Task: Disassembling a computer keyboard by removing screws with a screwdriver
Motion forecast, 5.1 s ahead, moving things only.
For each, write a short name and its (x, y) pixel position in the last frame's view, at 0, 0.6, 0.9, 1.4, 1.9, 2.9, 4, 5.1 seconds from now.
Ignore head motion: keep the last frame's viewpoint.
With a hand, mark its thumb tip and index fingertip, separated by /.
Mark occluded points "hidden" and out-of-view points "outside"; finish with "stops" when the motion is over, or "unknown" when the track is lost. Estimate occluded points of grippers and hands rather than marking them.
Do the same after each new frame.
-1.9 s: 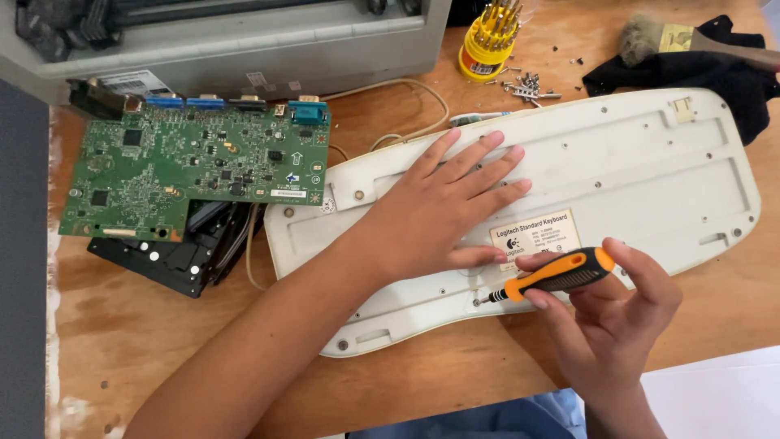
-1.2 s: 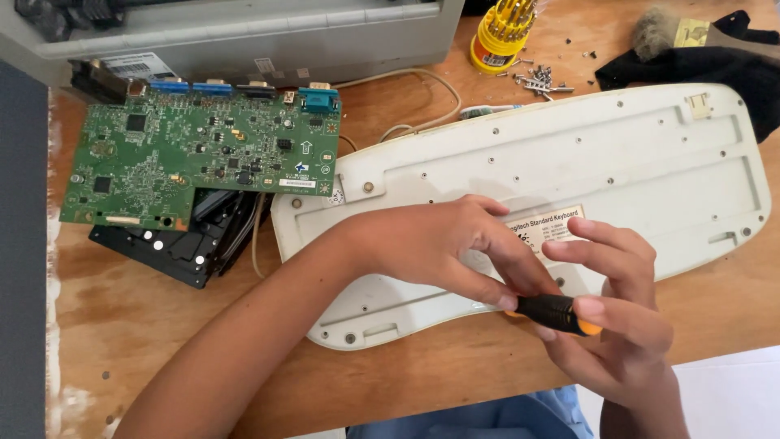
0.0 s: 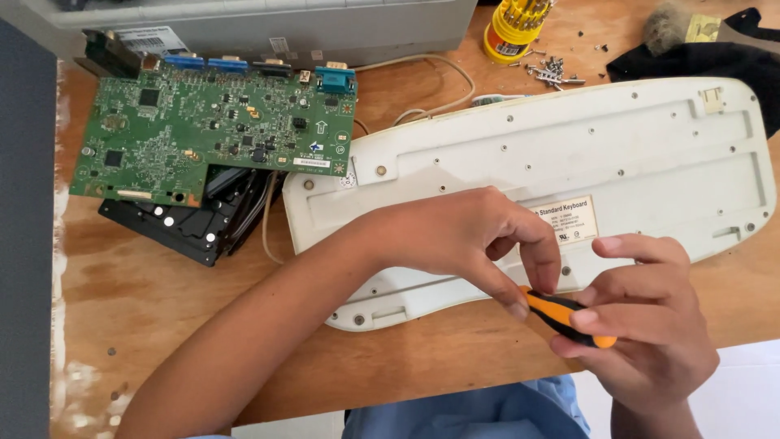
orange and black screwdriver: (561, 316) (564, 309) (550, 301) (513, 299) (552, 314) (547, 311) (551, 291) (546, 303)
left hand: (528, 319)/(548, 289) (532, 325)/(548, 284) (527, 316)/(537, 277) (522, 309)/(509, 288) (521, 302)/(511, 272) (533, 304)/(519, 290) (541, 288)/(519, 282) (515, 312)/(526, 296)
right hand: (559, 336)/(585, 317) (574, 329)/(579, 315) (570, 311)/(557, 310) (552, 309)/(524, 330) (582, 318)/(522, 306) (608, 313)/(575, 303) (584, 330)/(569, 275) (560, 335)/(571, 295)

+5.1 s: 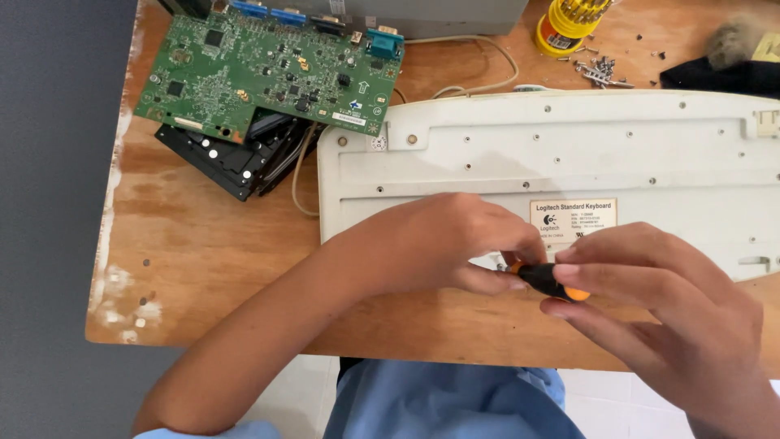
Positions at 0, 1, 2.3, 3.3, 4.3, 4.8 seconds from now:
orange and black screwdriver: (546, 279) (531, 289) (548, 278) (543, 285) (537, 290) (524, 282)
left hand: (514, 286)/(527, 271) (519, 294)/(512, 283) (519, 289)/(541, 273) (507, 291)/(528, 273) (519, 298)/(509, 279) (533, 295)/(512, 271)
right hand: (553, 311)/(571, 272) (602, 326)/(557, 315) (559, 312)/(579, 269) (570, 324)/(560, 283) (591, 316)/(540, 296) (607, 303)/(545, 298)

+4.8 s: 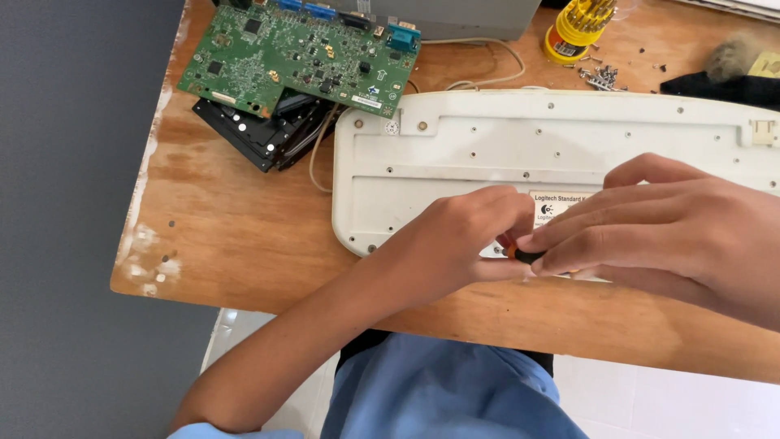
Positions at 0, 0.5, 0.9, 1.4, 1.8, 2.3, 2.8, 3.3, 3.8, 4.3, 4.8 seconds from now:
orange and black screwdriver: (524, 254) (528, 265) (547, 264) (548, 256) (544, 263) (534, 266) (541, 274) (544, 275) (539, 275) (555, 270) (560, 250)
left hand: (532, 270)/(513, 244) (517, 275)/(520, 265) (522, 283)/(527, 259) (528, 282)/(532, 251) (513, 255)/(548, 259) (513, 271)/(534, 260) (516, 277)/(532, 263) (519, 278)/(533, 261) (522, 280)/(526, 259) (531, 267)/(514, 248) (524, 254)/(544, 232)
right hand: (599, 270)/(543, 267) (599, 294)/(545, 292) (567, 293)/(601, 268) (585, 283)/(568, 251) (591, 300)/(565, 265) (604, 312)/(551, 281) (582, 316)/(538, 267) (570, 314)/(565, 277) (591, 305)/(549, 286) (598, 268)/(532, 273) (610, 264)/(567, 245)

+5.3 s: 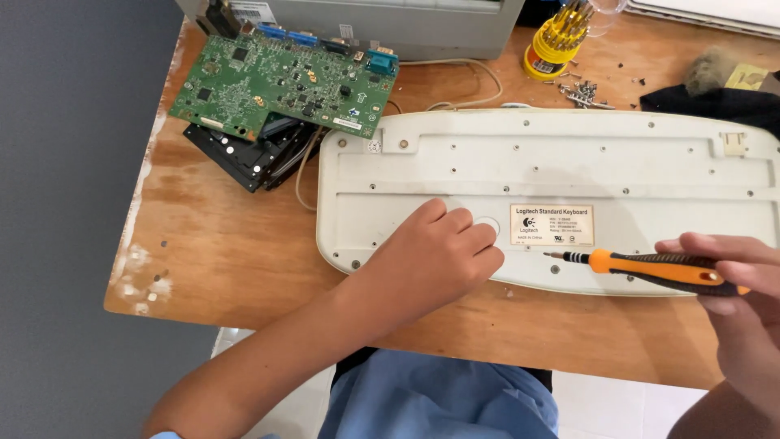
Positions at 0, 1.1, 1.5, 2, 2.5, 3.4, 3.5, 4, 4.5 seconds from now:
orange and black screwdriver: (652, 268) (602, 268) (607, 271) (600, 272) (629, 264) (554, 241) (552, 242) (540, 249) (527, 265)
left hand: (455, 240)/(463, 268) (454, 244)/(458, 268) (475, 263)/(451, 263) (470, 271)/(447, 275) (498, 236)/(481, 223) (473, 236)/(482, 233) (474, 237)/(479, 233) (474, 240)/(480, 234) (499, 272)/(511, 262)
right hand: (719, 291)/(729, 268) (649, 288)/(661, 265) (654, 296)/(670, 273) (647, 296)/(662, 273) (627, 283)/(690, 247) (534, 257)/(613, 220) (535, 257)/(609, 220) (525, 273)/(585, 237) (538, 286)/(556, 268)

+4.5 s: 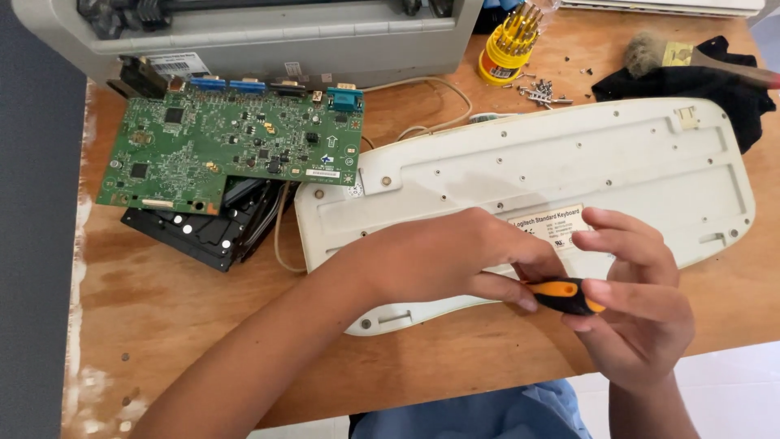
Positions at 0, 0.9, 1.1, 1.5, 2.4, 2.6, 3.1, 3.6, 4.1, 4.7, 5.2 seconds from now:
orange and black screwdriver: (561, 294) (565, 290) (559, 290) (645, 269) (691, 275) (689, 283) (689, 280) (775, 286) (774, 258) (732, 258) (726, 267)
left hand: (536, 309)/(543, 294) (539, 308)/(565, 275) (531, 316)/(556, 264) (503, 315)/(514, 266) (525, 404)/(555, 396) (531, 406)/(527, 401) (615, 164)/(603, 181) (629, 119)/(629, 125) (611, 276)/(647, 234) stops
right hand: (575, 312)/(594, 293) (615, 304)/(603, 288) (569, 312)/(602, 281) (661, 285)/(734, 264) (706, 281)/(774, 270) (707, 289)/(773, 280) (709, 287)/(773, 283) outside (752, 261)/outside (710, 260)/outside (694, 275)/outside

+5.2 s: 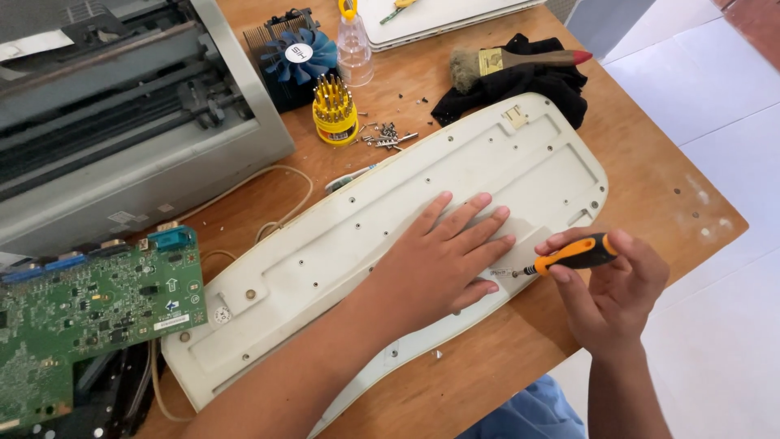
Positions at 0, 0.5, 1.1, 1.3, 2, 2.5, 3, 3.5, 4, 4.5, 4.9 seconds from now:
orange and black screwdriver: (570, 255) (573, 264) (577, 272) (575, 272) (569, 271) (570, 285) (572, 270) (571, 260) (565, 256) (562, 274) (569, 269)
left hand: (498, 287)/(510, 239) (569, 287)/(584, 256) (552, 288)/(567, 271) (554, 289)/(554, 274) (568, 291)/(538, 266) (548, 300)/(532, 286) (561, 293)/(550, 267) (547, 275)/(546, 257) (557, 284)/(545, 251) (535, 290)/(562, 232) (547, 292)/(543, 230)
right hand: (556, 266)/(614, 239) (595, 280)/(616, 259) (565, 288)/(622, 269) (567, 289)/(618, 271) (593, 289)/(590, 273) (606, 300)/(587, 297) (581, 293)/(627, 267) (601, 268)/(592, 252) (592, 267)/(607, 241) (603, 274)/(581, 270) (570, 280)/(598, 255)

